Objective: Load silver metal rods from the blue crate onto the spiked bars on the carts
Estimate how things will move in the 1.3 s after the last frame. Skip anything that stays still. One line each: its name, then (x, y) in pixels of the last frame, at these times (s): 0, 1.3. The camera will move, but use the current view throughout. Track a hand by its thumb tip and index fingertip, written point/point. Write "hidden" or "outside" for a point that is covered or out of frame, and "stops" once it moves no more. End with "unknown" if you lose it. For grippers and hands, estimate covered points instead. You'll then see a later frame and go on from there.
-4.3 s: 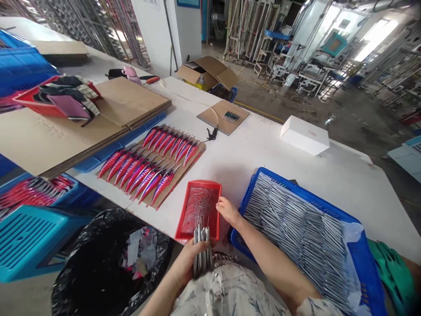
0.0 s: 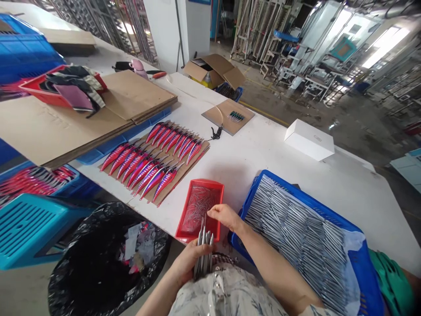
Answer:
right hand: (209, 213)/(210, 216) (202, 222)/(203, 223)

